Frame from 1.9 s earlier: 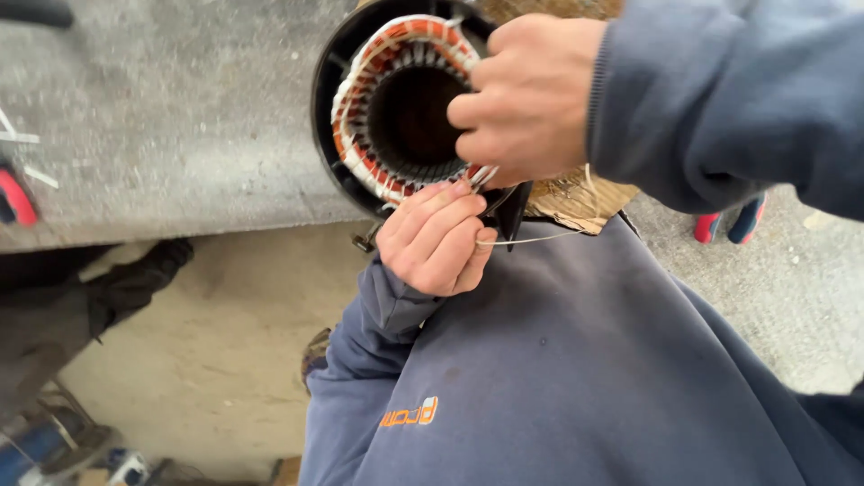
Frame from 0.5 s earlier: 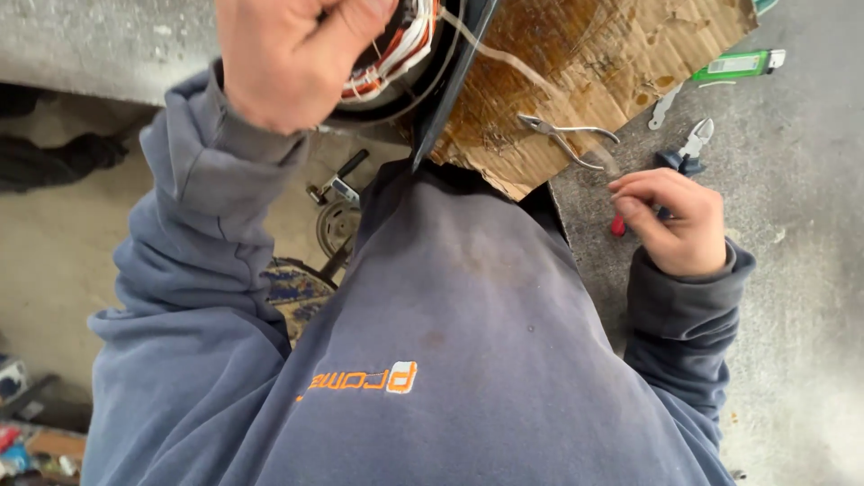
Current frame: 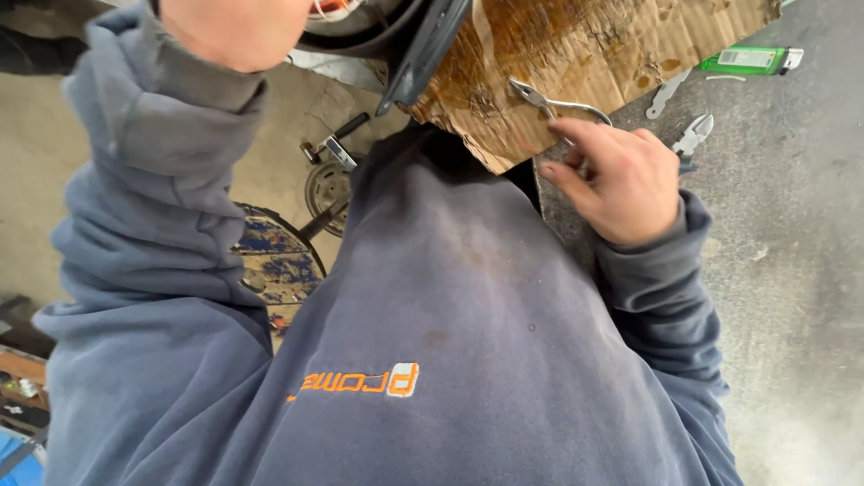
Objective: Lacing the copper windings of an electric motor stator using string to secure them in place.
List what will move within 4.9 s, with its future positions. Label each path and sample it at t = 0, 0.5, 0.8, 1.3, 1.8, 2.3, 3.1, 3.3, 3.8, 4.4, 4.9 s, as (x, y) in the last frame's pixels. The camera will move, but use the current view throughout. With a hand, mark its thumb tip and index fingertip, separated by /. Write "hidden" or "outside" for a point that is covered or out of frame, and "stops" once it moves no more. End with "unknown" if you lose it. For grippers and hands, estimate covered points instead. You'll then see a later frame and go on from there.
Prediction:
electric motor stator with copper windings: (354, 11) (354, 11) (354, 11) (354, 11) (354, 11) outside outside outside outside outside outside
white lacing string: (465, 43) (455, 41) (370, 64) (473, 59) outside outside outside outside outside outside outside
copper wire lacing needle: hidden hidden hidden (463, 203) (420, 146) (491, 125) (478, 93) (482, 86) (412, 59) (417, 113) (423, 87)
right hand: (542, 166)/(554, 128) (506, 150)/(522, 114) (446, 144)/(457, 105) (518, 233)/(525, 217) (473, 140)/(480, 142) (530, 118)/(533, 134) (526, 61)/(543, 79) (551, 67)/(546, 76) (396, 68)/(444, 41) (396, 54)/(407, 46) (390, 91)/(419, 59)

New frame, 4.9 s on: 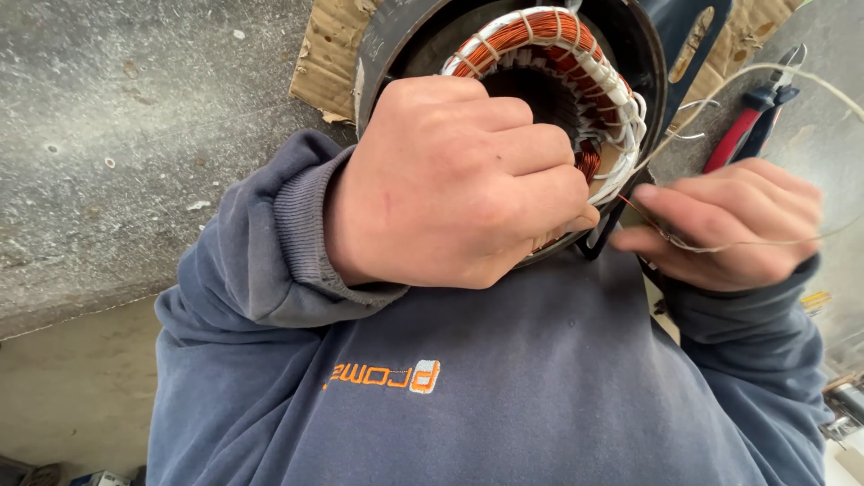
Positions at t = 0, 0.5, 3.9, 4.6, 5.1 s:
electric motor stator with copper windings: (521, 115) (544, 121) (452, 75) (467, 29) (474, 8)
white lacing string: (749, 70) (769, 81) (690, 71) (736, 138) (625, 154)
left hand: (567, 213)/(543, 200) (600, 235)/(539, 208) (622, 136)/(554, 147) (547, 160)/(550, 97) (568, 97)/(528, 66)
right hand: (599, 220)/(638, 193) (698, 178)/(712, 154) outside outside/(697, 197) (844, 160)/(706, 186)

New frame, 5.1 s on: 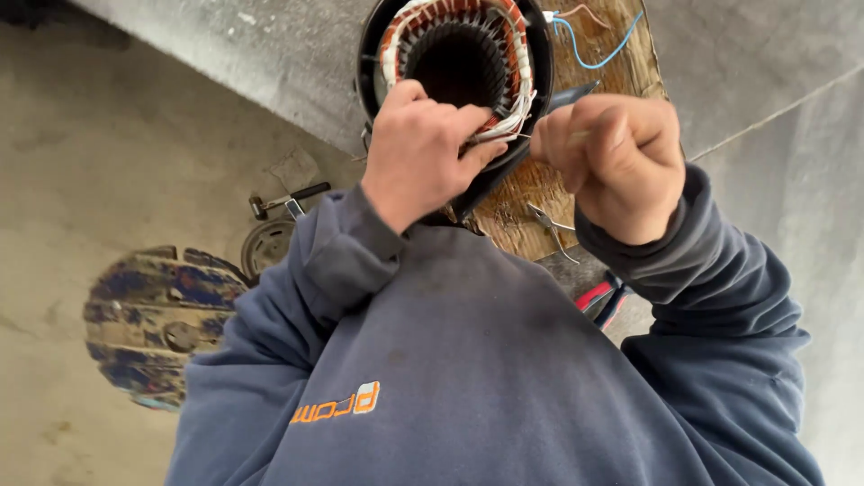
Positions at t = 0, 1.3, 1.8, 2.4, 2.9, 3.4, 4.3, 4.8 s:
electric motor stator with copper windings: (455, 70) (470, 99) (463, 94) (462, 94) (473, 72) (519, 124) stops
white lacing string: (527, 136) (533, 128) (505, 130) (515, 128) (541, 141) (554, 165) (637, 181) (654, 181)
copper wire lacing needle: hidden hidden hidden hidden hidden hidden (662, 253) (647, 284)
left hand: (506, 141)/(483, 118) (517, 104)/(495, 95) (512, 98)/(496, 85) (506, 96)/(496, 75) (505, 123)/(515, 94) (513, 161)/(525, 147) (531, 146)/(528, 136) (527, 134)/(508, 134)
right hand: (620, 125)/(577, 181) (567, 116)/(547, 166) (618, 173)/(598, 203) (615, 191)/(603, 211) (663, 211)/(623, 216) (627, 236)/(598, 244) (674, 249)/(684, 242) (771, 257)/(749, 254)

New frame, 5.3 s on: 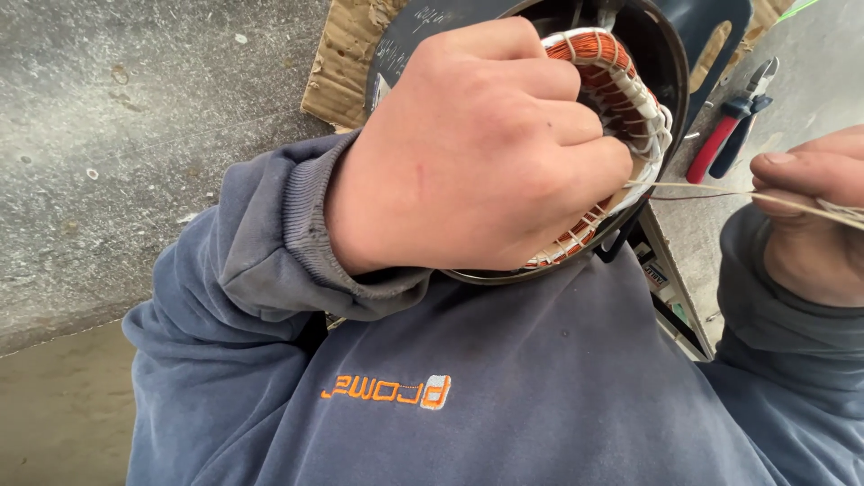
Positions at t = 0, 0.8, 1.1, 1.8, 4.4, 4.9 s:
electric motor stator with copper windings: (540, 135) (540, 135) (540, 135) (540, 135) (465, 59) (425, 27)
white lacing string: (729, 192) (714, 214) (737, 212) (736, 205) outside (524, 77)
copper wire lacing needle: (695, 197) (727, 245) (722, 237) (722, 232) hidden hidden
left hand: (564, 184)/(534, 185) (582, 188)/(550, 191) (576, 182)/(542, 184) (572, 176)/(538, 177) (514, 178)/(518, 171) (546, 105)/(532, 106)
right hand: (802, 180)/(810, 172) (659, 192)/(684, 185) (658, 186)/(680, 177) (651, 189)/(687, 172) unknown

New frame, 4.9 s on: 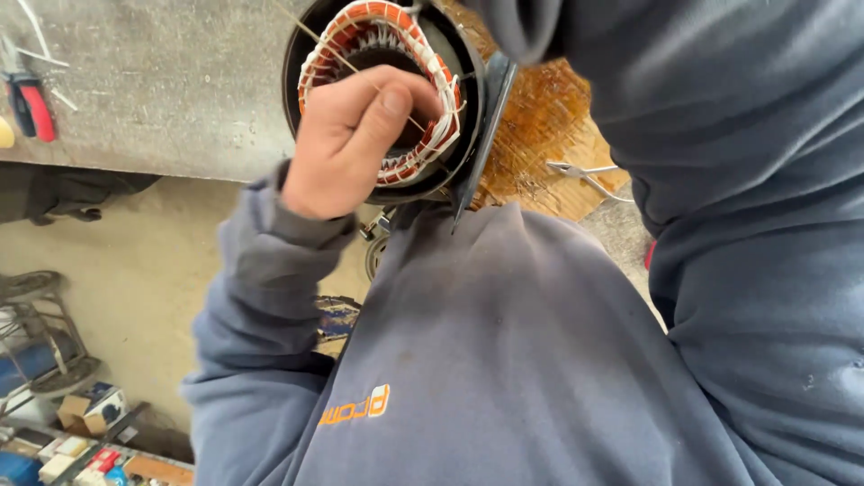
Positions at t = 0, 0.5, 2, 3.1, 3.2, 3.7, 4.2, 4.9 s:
electric motor stator with copper windings: (382, 97) (382, 97) (396, 87) (388, 75) (390, 77) (395, 71) (399, 67) (395, 44)
white lacing string: (410, 95) (481, 128) (407, 112) (430, 93) (424, 90) (435, 69) (442, 70) (421, 129)
left hand: (396, 100)/(423, 111) (483, 175)/(447, 191) (484, 153)/(431, 122) (485, 140)/(431, 89) (486, 141)/(430, 92) (483, 125)/(426, 97) (487, 119)/(430, 87) (459, 135)/(410, 92)

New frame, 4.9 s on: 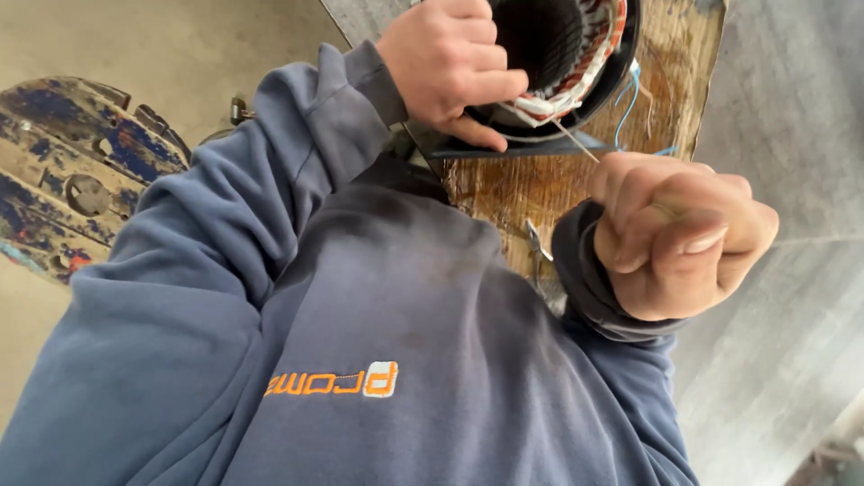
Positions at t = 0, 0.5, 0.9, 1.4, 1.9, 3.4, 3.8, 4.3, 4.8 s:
electric motor stator with copper windings: (533, 40) (497, 59) (445, 63) (397, 31) (397, 31) (397, 31) (397, 31) (464, 89) (452, 82)
white lacing string: (576, 142) (518, 133) (452, 108) (440, 113) (420, 150) (428, 193) (406, 125) (434, 136) (426, 128)
left hand: (497, 146)/(505, 81) (472, 127)/(473, 70) (437, 110)/(454, 65) (424, 103)/(386, 85) (402, 96)/(374, 84) (409, 162)/(400, 148) (434, 89)/(449, 58) (526, 137)/(515, 125) (520, 138)/(509, 129)
right hand: (721, 246)/(633, 256) (650, 244)/(576, 258) (537, 224)/(497, 234) (474, 205)/(435, 206) (437, 221)/(454, 215) (428, 209)/(413, 212) (476, 228)/(430, 257) (426, 210)/(436, 234) (416, 190)/(432, 228)

